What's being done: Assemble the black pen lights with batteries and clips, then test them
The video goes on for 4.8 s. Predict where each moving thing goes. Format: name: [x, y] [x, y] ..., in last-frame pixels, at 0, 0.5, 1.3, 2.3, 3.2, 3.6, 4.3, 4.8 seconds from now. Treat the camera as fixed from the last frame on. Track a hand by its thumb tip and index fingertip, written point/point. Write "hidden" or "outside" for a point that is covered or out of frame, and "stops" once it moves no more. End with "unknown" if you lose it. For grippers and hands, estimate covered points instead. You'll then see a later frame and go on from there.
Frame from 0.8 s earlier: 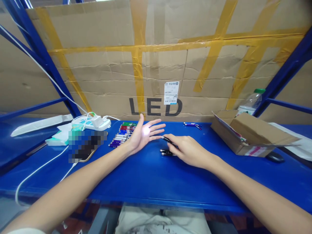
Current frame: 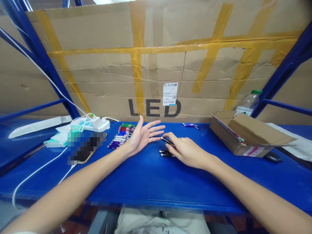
black pen light with clip: [168, 142] [170, 137] [171, 169] stops
black pen light with clip: [165, 152] [165, 152] [164, 152] [167, 138] [169, 141] [168, 146] [167, 145] [166, 140]
right hand: [167, 145]/[164, 141] [172, 138]/[169, 138] [165, 161]/[173, 161] [166, 138]/[165, 140] [167, 142]/[168, 148] [166, 147]/[167, 151] [165, 148]/[165, 152] [166, 143]/[165, 146]

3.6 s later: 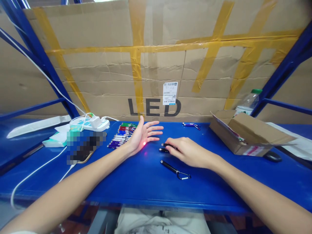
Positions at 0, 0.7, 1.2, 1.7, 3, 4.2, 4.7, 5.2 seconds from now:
black pen light with clip: [168, 146] [166, 145] [166, 140] [168, 132] [172, 127] [164, 134] stops
right hand: [166, 146]/[166, 151] [165, 147]/[164, 152] [166, 142]/[164, 145] [168, 134]/[163, 135] [170, 134]/[164, 127] [167, 143]/[160, 138] stops

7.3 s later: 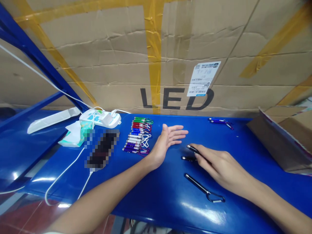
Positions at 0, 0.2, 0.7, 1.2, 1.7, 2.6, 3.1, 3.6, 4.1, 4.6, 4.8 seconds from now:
black pen light with clip: [195, 151] [194, 153] [191, 155] [192, 154] [192, 155] [191, 157] [193, 155] [198, 160] [194, 174] [197, 176] [197, 176]
black pen light with clip: [190, 159] [190, 159] [190, 159] [190, 159] [190, 159] [190, 159] [190, 159] [190, 159] [190, 159] [190, 159] [197, 148]
right hand: [196, 156]/[187, 148] [194, 158]/[187, 153] [195, 161]/[186, 156] [195, 160]/[184, 153] [195, 160]/[185, 155] [194, 162]/[187, 159] [195, 160]/[188, 157] [196, 162]/[191, 158] [195, 176]/[198, 175] [192, 159]/[190, 161] [198, 151]/[191, 148]

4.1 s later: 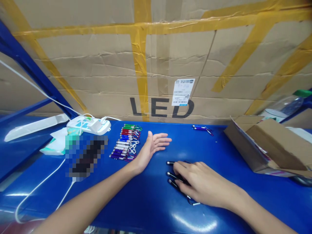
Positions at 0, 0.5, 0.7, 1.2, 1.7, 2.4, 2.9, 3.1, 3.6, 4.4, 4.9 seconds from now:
black pen light with clip: [173, 163] [173, 163] [178, 152] [177, 161] [180, 157] [182, 156] [180, 161] [181, 155] [175, 157] [176, 155] [174, 160]
right hand: [177, 180]/[180, 179] [174, 164]/[173, 166] [178, 155]/[174, 153] [175, 163]/[167, 158] [178, 159]/[169, 151] [180, 158]/[173, 149] [176, 161]/[170, 156] [177, 158]/[171, 151] [178, 162]/[167, 153] [178, 160]/[168, 152] [177, 164]/[168, 159]

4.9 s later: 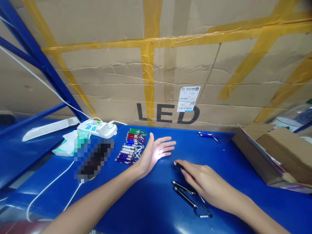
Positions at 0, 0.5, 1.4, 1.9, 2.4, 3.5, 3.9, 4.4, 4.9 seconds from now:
black pen light with clip: [187, 198] [187, 198] [187, 198] [181, 180] [204, 145] [207, 140] hidden hidden hidden
black pen light with clip: [184, 188] [184, 188] [184, 188] [184, 179] [204, 143] [207, 138] hidden hidden hidden
black pen light with clip: [180, 166] [179, 167] [182, 180] [184, 174] [204, 141] [207, 136] hidden hidden hidden
left hand: [153, 131]/[173, 138] [153, 131]/[173, 138] [153, 132]/[174, 139] [154, 132]/[174, 140] [154, 132]/[174, 141] [179, 152]/[180, 156] [181, 158]/[182, 164] [182, 172]/[180, 177] [145, 151]/[141, 154]
right hand: [183, 172]/[173, 165] [183, 171]/[172, 163] [179, 184]/[184, 184] [182, 183]/[181, 177] [208, 145]/[205, 140] [208, 142]/[206, 136] [200, 146]/[195, 139] [195, 149]/[190, 144] [197, 146]/[194, 140]

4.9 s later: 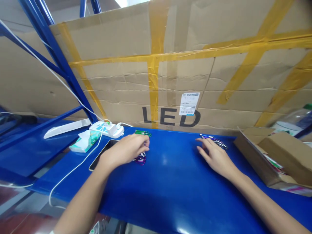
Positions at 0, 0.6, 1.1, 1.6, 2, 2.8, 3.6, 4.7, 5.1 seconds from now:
bunch of purple pen lights: [138, 159] [135, 158] [148, 173] [183, 163] [181, 159] [178, 156] stops
purple pen light: hidden hidden hidden hidden [180, 163] [178, 161] [182, 163] [192, 148] [190, 157]
left hand: [150, 147]/[147, 150] [127, 159]/[135, 153] [143, 177]/[147, 171] [183, 169]/[182, 161] [181, 166]/[182, 159] [177, 163]/[179, 155] [177, 163]/[181, 156] [172, 141]/[175, 143] [157, 130]/[171, 139]
right hand: [199, 147]/[196, 141] [199, 148]/[196, 143] [196, 152]/[193, 149] [192, 155]/[187, 149] [186, 165]/[183, 159] [184, 163]/[182, 162] [184, 165]/[183, 164] [193, 148]/[190, 149] [187, 156]/[184, 156]

